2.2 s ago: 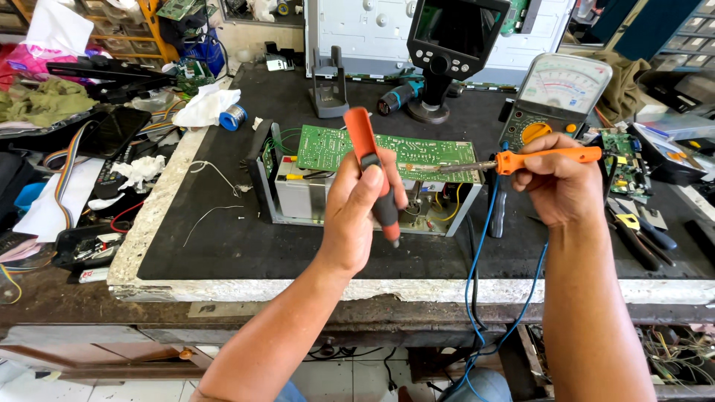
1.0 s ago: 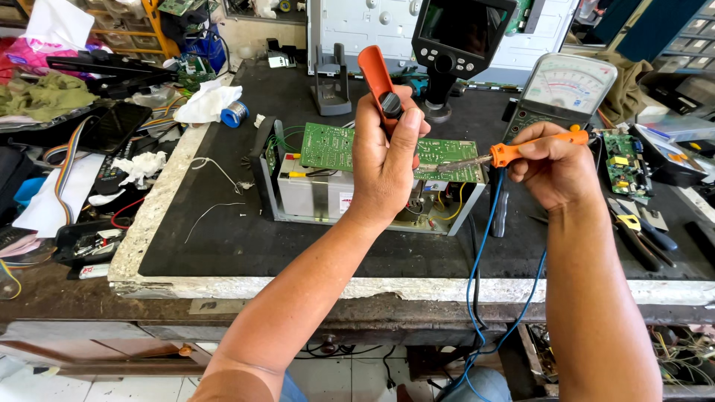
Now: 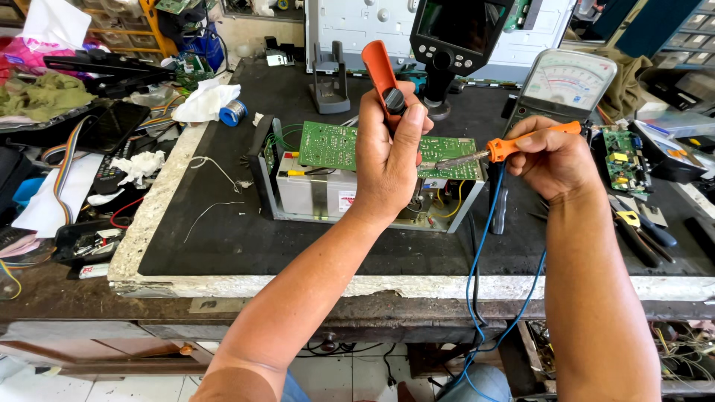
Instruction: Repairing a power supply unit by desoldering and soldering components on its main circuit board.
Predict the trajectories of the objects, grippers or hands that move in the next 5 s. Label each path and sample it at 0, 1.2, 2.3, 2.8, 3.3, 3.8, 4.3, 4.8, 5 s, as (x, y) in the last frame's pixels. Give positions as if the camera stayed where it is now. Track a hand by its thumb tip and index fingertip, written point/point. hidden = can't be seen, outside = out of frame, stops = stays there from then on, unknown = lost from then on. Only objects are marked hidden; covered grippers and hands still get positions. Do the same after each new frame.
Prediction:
orange and black desoldering pump: (393, 102) (392, 251) (387, 104) (397, 102) (400, 103) (400, 101) (403, 96) (422, 121) (415, 273)
orange-handled soldering iron: (506, 147) (541, 173) (518, 161) (516, 160) (516, 162) (517, 161) (517, 159) (600, 163) (602, 199)
left hand: (414, 112)/(413, 95) (396, 244)/(408, 266) (411, 116)/(406, 94) (419, 112)/(416, 92) (421, 113)/(418, 93) (420, 112)/(417, 92) (424, 106)/(421, 85) (440, 170)/(452, 156) (403, 283)/(412, 295)
right hand: (526, 147)/(515, 140) (559, 186)/(560, 168) (538, 167)/(535, 155) (535, 164)/(532, 153) (537, 168)/(530, 153) (538, 166)/(531, 151) (535, 165)/(532, 151) (609, 178)/(611, 161) (628, 209)/(616, 193)

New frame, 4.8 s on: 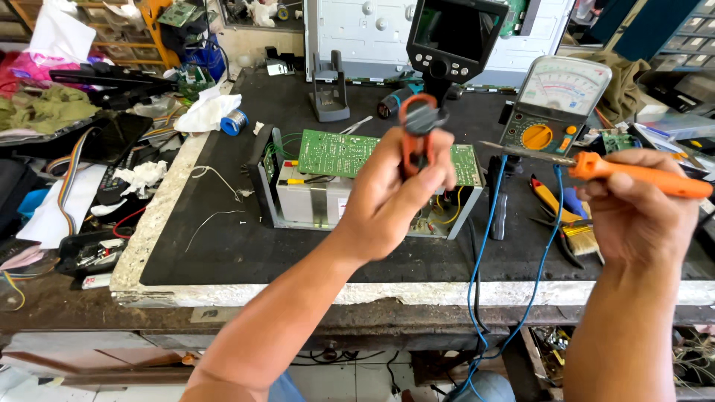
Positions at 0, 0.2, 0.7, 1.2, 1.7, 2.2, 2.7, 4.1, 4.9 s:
orange and black desoldering pump: (419, 132) (415, 282) (398, 260) (358, 123) (387, 121) (395, 119) (428, 121) (380, 112) (394, 98)
orange-handled soldering iron: (599, 169) (602, 205) (536, 190) (511, 160) (506, 150) (503, 144) (572, 134) (509, 206) (506, 202)
left hand: (437, 179)/(449, 166) (403, 292)/(412, 304) (405, 267)/(416, 263) (383, 135)/(381, 117) (410, 132)/(406, 111) (417, 131)/(416, 109) (435, 154)/(444, 136) (402, 126)/(400, 107) (413, 108)/(415, 92)
right hand: (608, 183)/(609, 167) (628, 215)/(616, 199) (552, 195)/(553, 185) (531, 162)/(525, 148) (527, 149)/(516, 141) (523, 141)/(509, 134) (588, 148)/(579, 134) (515, 224)/(526, 203) (514, 220)/(524, 198)

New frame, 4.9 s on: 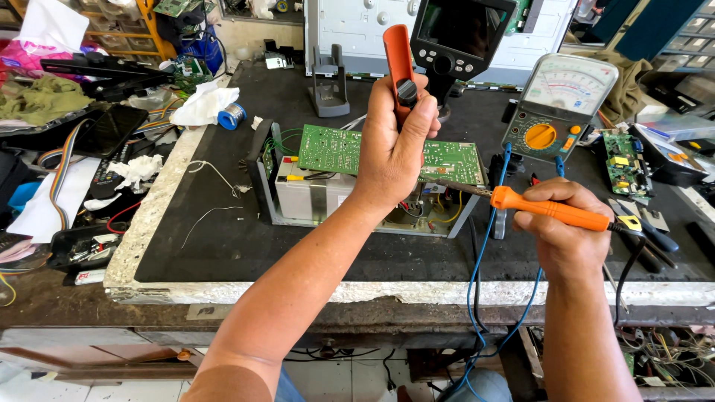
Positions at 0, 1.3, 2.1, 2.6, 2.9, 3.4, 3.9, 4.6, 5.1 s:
orange and black desoldering pump: (406, 93) (374, 205) (390, 108) (401, 93) (391, 115) (381, 256) (356, 142) (387, 112) (389, 99)
orange-handled soldering iron: (514, 201) (516, 205) (507, 209) (508, 205) (550, 217) (524, 202) (511, 201) (511, 197) (510, 193)
left hand: (425, 104)/(427, 87) (390, 220)/(400, 209) (408, 121)/(407, 98) (417, 105)/(421, 85) (417, 160)/(427, 147) (388, 259)/(399, 271) (381, 155)/(380, 138) (407, 124)/(406, 102) (408, 111)/(409, 91)
right hand: (522, 219)/(532, 197) (522, 223)/(535, 202) (509, 223)/(526, 207) (510, 221)/(526, 203) (547, 234)/(564, 216) (538, 218)/(543, 198) (521, 220)/(527, 200) (521, 214)/(528, 195) (521, 211)/(529, 191)

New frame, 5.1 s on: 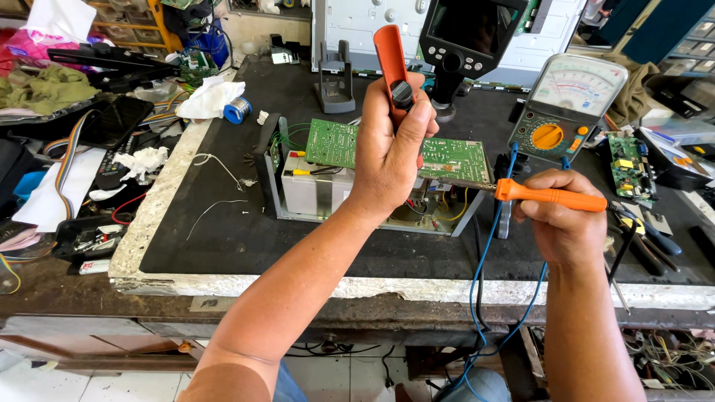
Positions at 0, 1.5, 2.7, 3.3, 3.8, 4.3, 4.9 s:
orange and black desoldering pump: (401, 94) (389, 208) (424, 91) (422, 282) (376, 172) (406, 107) (413, 97)
orange-handled soldering iron: (517, 192) (518, 203) (519, 202) (535, 213) (526, 208) (521, 203) (523, 203)
left hand: (420, 106)/(421, 86) (395, 215)/(408, 210) (445, 107)/(446, 86) (414, 282)/(407, 308) (399, 190)/(407, 178) (425, 124)/(429, 101) (430, 111)/(436, 90)
right hand: (527, 209)/(536, 189) (524, 224)/(537, 202) (525, 222)/(539, 199) (540, 236)/(558, 214) (531, 229)/(546, 207) (528, 223)/(539, 201) (527, 223)/(541, 200)

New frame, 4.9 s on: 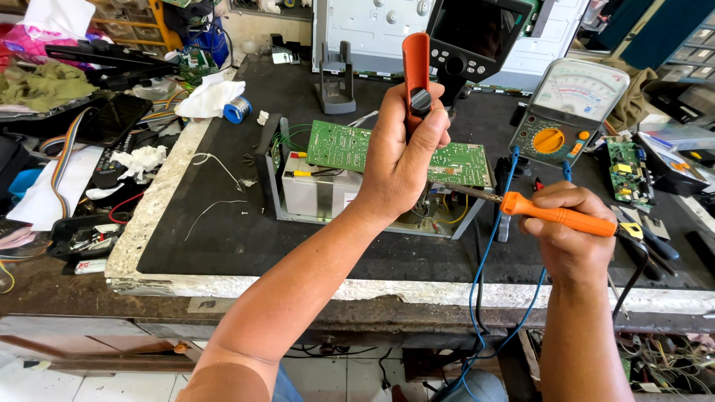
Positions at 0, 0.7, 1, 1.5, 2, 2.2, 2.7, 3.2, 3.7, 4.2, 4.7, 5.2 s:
orange and black desoldering pump: (419, 100) (425, 95) (446, 97) (430, 313) (391, 195) (386, 134) (415, 105) (429, 94) (435, 93) (425, 308) (398, 220) (429, 100)
orange-handled soldering iron: (525, 208) (525, 205) (533, 208) (550, 218) (533, 212) (528, 211) (528, 209) (527, 208) (527, 209) (560, 233) (533, 215) (531, 214)
left hand: (436, 115)/(441, 94) (441, 109)/(446, 88) (456, 120)/(463, 107) (427, 316)/(415, 335) (411, 214)/(417, 197) (408, 151)/(410, 131) (433, 122)/(436, 94) (448, 111)/(450, 83) (451, 109)/(456, 90) (418, 309)/(415, 320) (409, 234)/(420, 223) (449, 117)/(449, 90)
right hand: (530, 227)/(544, 205) (530, 226)/(543, 202) (543, 231)/(557, 206) (557, 242)/(571, 219) (538, 232)/(551, 210) (533, 232)/(547, 210) (533, 229)/(546, 208) (531, 229)/(545, 206) (534, 231)/(549, 209) (568, 256)/(584, 233) (537, 237)/(552, 216) (536, 235)/(549, 214)

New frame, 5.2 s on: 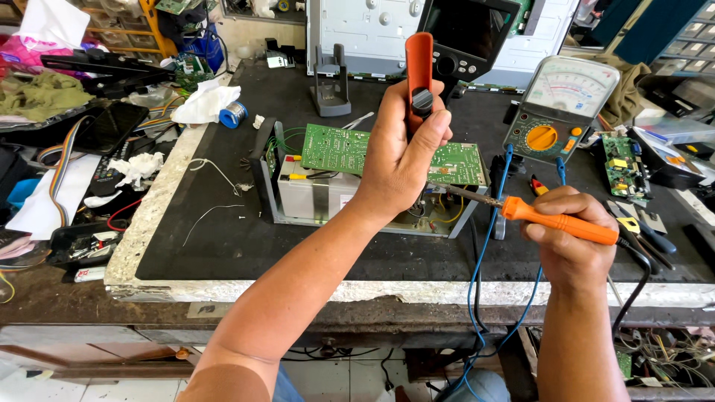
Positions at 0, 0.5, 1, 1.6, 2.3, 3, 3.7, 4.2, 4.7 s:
orange and black desoldering pump: (420, 102) (427, 94) (433, 95) (399, 263) (366, 204) (401, 123) (393, 246) (359, 163) (412, 98)
orange-handled soldering iron: (526, 212) (526, 210) (527, 208) (538, 211) (526, 176) (519, 169) (591, 207) (530, 184) (528, 179)
left hand: (440, 118)/(440, 91) (446, 109)/(447, 83) (451, 112)/(453, 88) (387, 264)/(389, 293) (386, 211)/(387, 204) (426, 132)/(419, 124) (391, 257)/(375, 257) (384, 177)/(386, 160) (433, 110)/(433, 93)
right hand: (532, 233)/(544, 212) (532, 231)/(545, 208) (533, 230)/(545, 209) (546, 229)/(558, 208) (545, 185)/(545, 171) (543, 175)/(535, 162) (610, 222)/(611, 203) (547, 195)/(550, 180) (545, 188)/(546, 173)

